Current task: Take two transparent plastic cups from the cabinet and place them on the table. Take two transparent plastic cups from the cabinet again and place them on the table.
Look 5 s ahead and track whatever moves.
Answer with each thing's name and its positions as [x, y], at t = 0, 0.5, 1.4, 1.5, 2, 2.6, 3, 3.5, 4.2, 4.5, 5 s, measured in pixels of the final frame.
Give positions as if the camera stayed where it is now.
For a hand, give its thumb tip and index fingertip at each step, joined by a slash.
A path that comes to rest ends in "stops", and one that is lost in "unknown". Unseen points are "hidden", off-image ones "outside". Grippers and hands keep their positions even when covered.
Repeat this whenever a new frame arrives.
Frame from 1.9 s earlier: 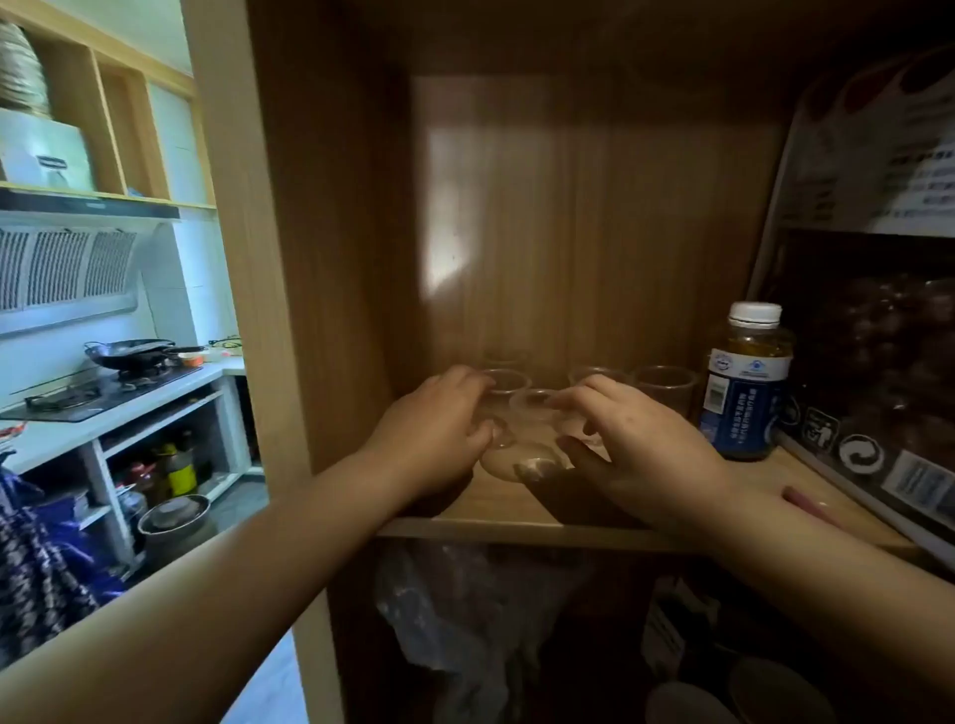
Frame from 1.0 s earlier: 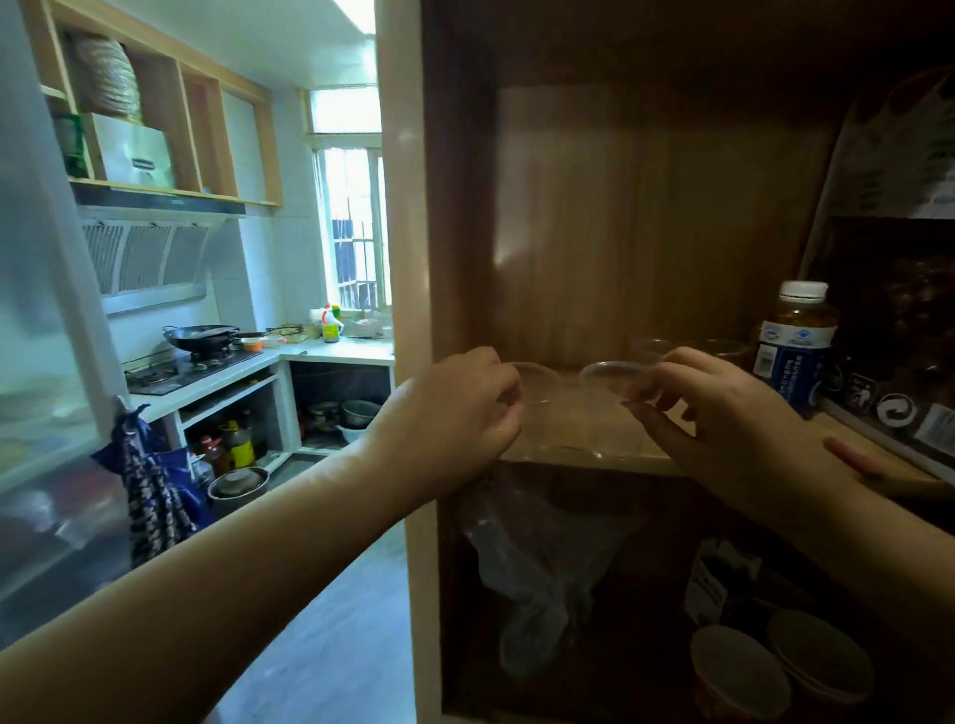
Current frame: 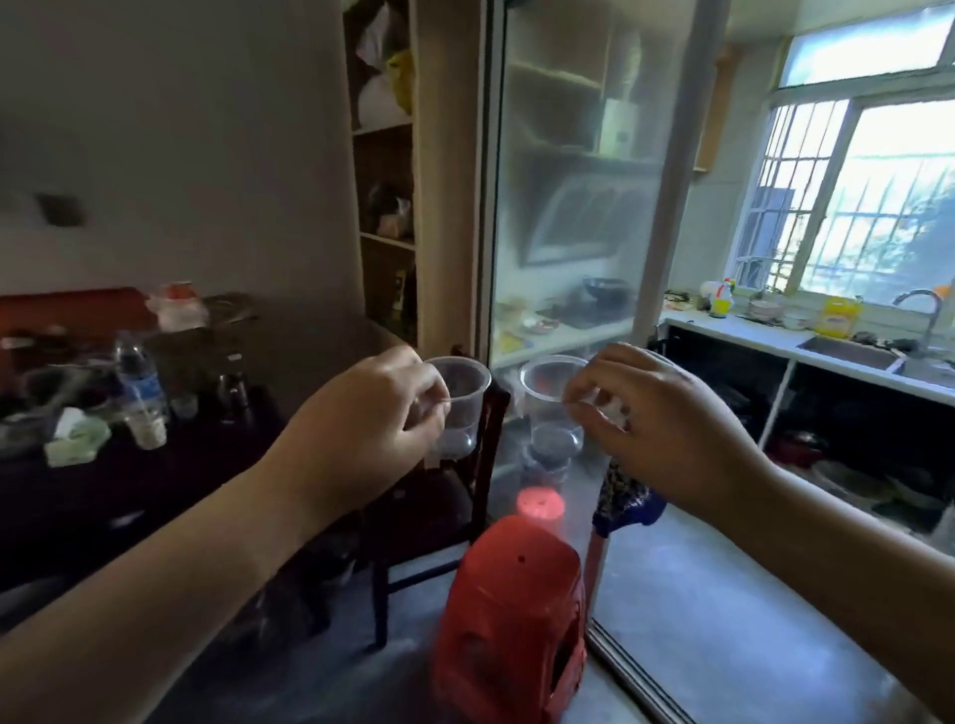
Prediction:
transparent plastic cup: [454, 405] [341, 401] [211, 364] [192, 357] [176, 353] [201, 376] [203, 392] [204, 404] hidden hidden hidden
transparent plastic cup: [555, 405] [404, 386] [266, 357] [247, 351] [224, 349] [230, 369] [235, 386] [237, 397] [224, 372] hidden hidden
left hand: [449, 403]/[447, 406] [336, 393]/[335, 403] [204, 366]/[206, 368] [185, 359]/[188, 362] [172, 354]/[174, 356] [203, 381]/[203, 379] [212, 397]/[209, 394] [216, 407]/[209, 405] [214, 376]/[217, 369] [235, 335]/[243, 325] [318, 324]/[341, 316]
right hand: [572, 401]/[567, 401] [418, 388]/[416, 386] [277, 363]/[273, 361] [258, 356]/[255, 355] [234, 354]/[231, 352] [240, 372]/[231, 370] [244, 392]/[237, 389] [243, 404]/[237, 401] [240, 369]/[239, 363] [255, 336]/[264, 328] [331, 331]/[356, 319]

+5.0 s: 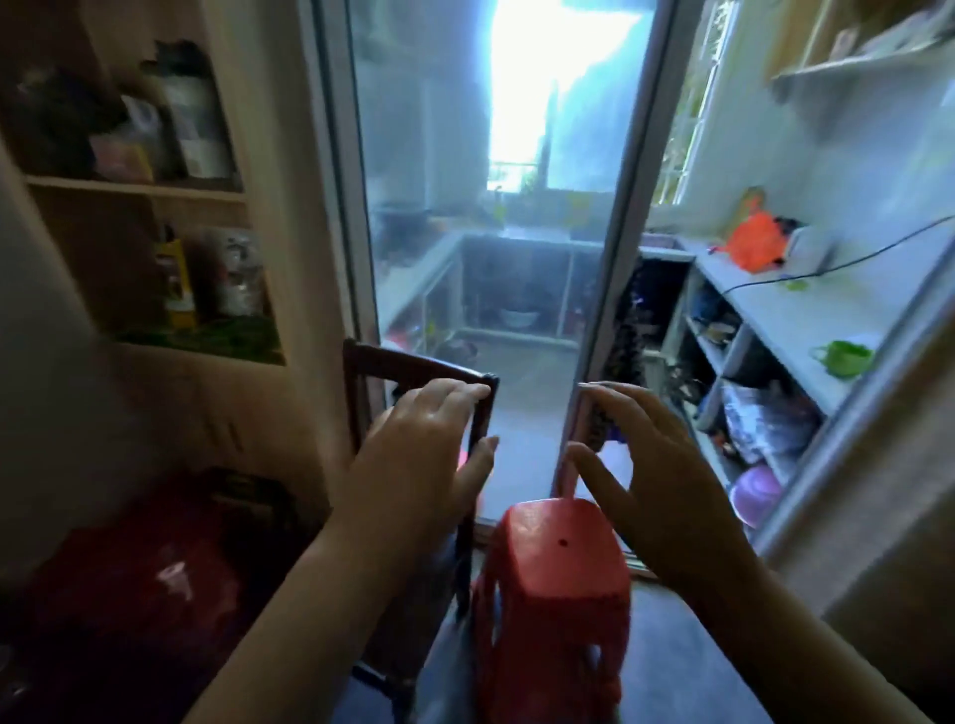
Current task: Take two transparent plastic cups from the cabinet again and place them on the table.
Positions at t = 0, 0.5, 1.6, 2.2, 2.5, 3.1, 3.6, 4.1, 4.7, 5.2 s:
left hand: [492, 438]/[485, 393] outside outside outside outside outside outside outside outside outside
right hand: [571, 444]/[575, 389] outside outside outside outside outside outside outside outside outside

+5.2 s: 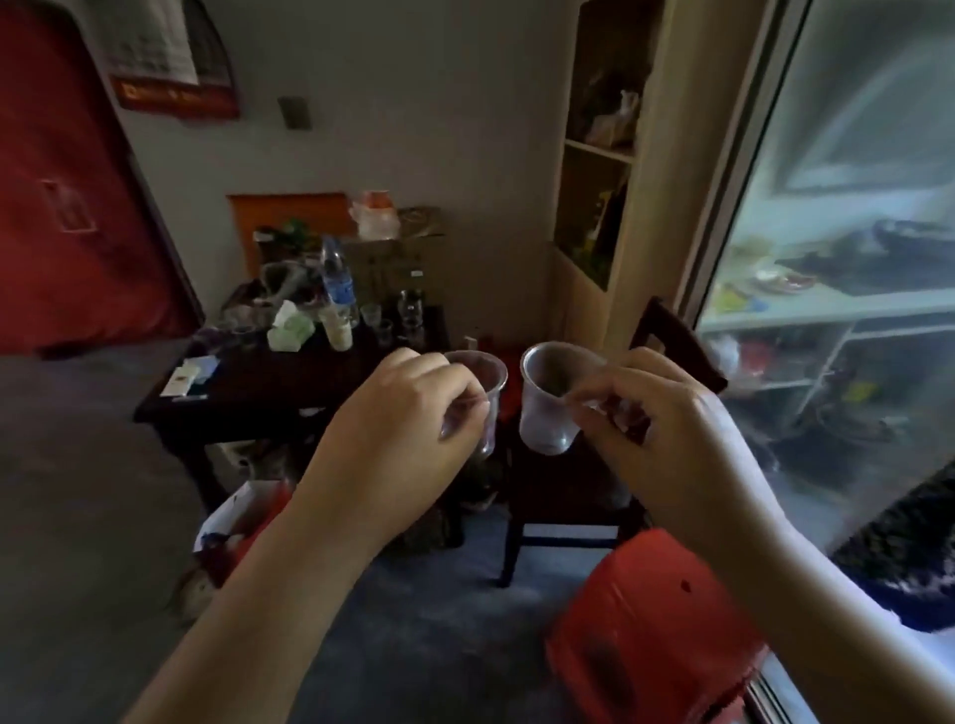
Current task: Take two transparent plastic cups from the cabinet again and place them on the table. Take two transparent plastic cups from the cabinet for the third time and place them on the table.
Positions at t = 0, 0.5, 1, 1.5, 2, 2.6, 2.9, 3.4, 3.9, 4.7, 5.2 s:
transparent plastic cup: [472, 403] [405, 311] [366, 292] [363, 285] [378, 306] [386, 328] [389, 332] [390, 334] [389, 335] [389, 335] hidden
transparent plastic cup: [557, 397] [462, 305] [411, 286] [394, 278] [407, 304] [413, 327] [414, 328] [415, 329] [414, 332] [414, 332] hidden
left hand: [482, 405]/[476, 423] [407, 308]/[404, 318] [370, 293]/[368, 297] [365, 286]/[363, 287] [379, 308]/[383, 306] [387, 332]/[391, 328] [389, 338]/[395, 334] [395, 341]/[396, 333] [395, 295]/[393, 289] [426, 222]/[458, 211] [454, 387]/[586, 344]
right hand: [572, 419]/[564, 403] [471, 308]/[463, 301] [419, 291]/[410, 282] [397, 282]/[389, 274] [410, 307]/[403, 302] [417, 326]/[412, 326] [417, 327]/[412, 328] [419, 330]/[412, 328] [415, 290]/[419, 284] [442, 241]/[491, 225] [444, 437]/[638, 467]

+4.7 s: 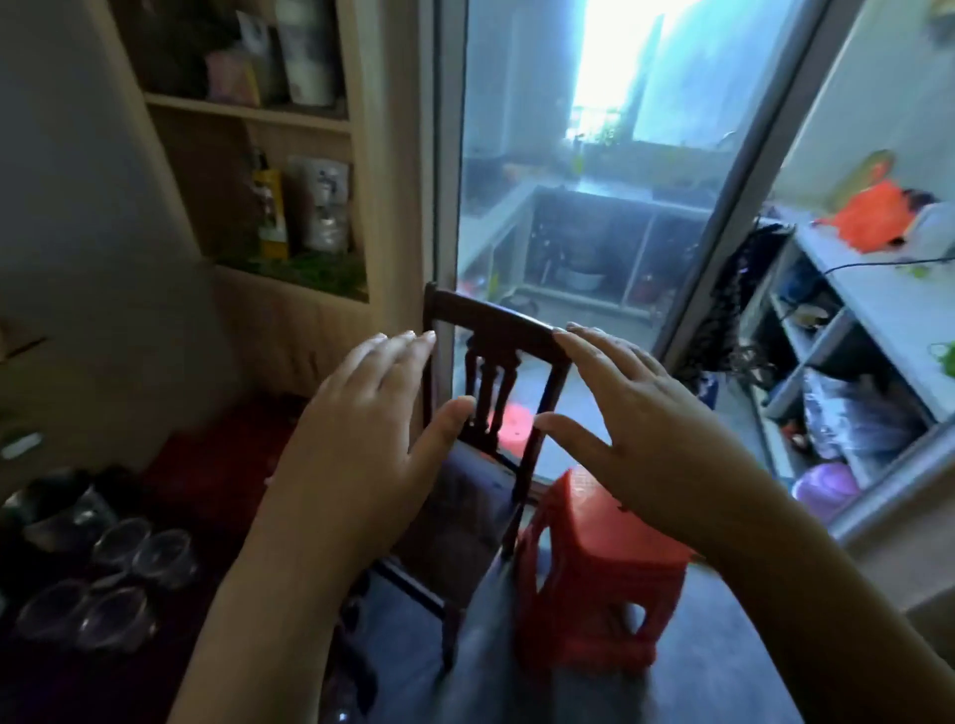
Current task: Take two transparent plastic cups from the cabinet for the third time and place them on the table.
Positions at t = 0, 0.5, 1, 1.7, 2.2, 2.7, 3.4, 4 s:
left hand: [471, 397]/[442, 323] outside unknown
right hand: [536, 414]/[552, 323] outside unknown

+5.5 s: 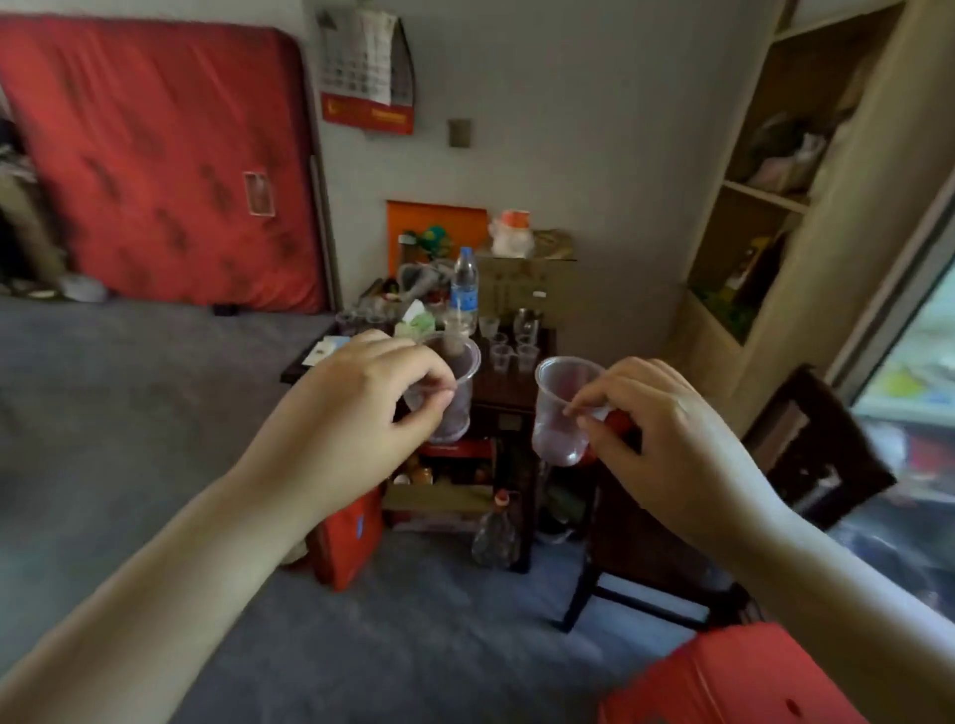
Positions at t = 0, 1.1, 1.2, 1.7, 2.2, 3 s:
transparent plastic cup: [445, 387] [488, 315] [490, 317] [501, 346] [502, 356] [502, 361]
transparent plastic cup: [567, 411] [531, 329] [529, 332] [532, 364] [527, 368] [530, 376]
left hand: [441, 396]/[443, 397] [489, 315]/[489, 315] [491, 318]/[491, 318] [500, 349]/[502, 350] [499, 361]/[503, 361] [500, 366]/[506, 365]
right hand: [582, 424]/[569, 413] [530, 324]/[526, 321] [529, 326]/[525, 325] [531, 358]/[527, 355] [529, 364]/[524, 360] [523, 375]/[523, 366]

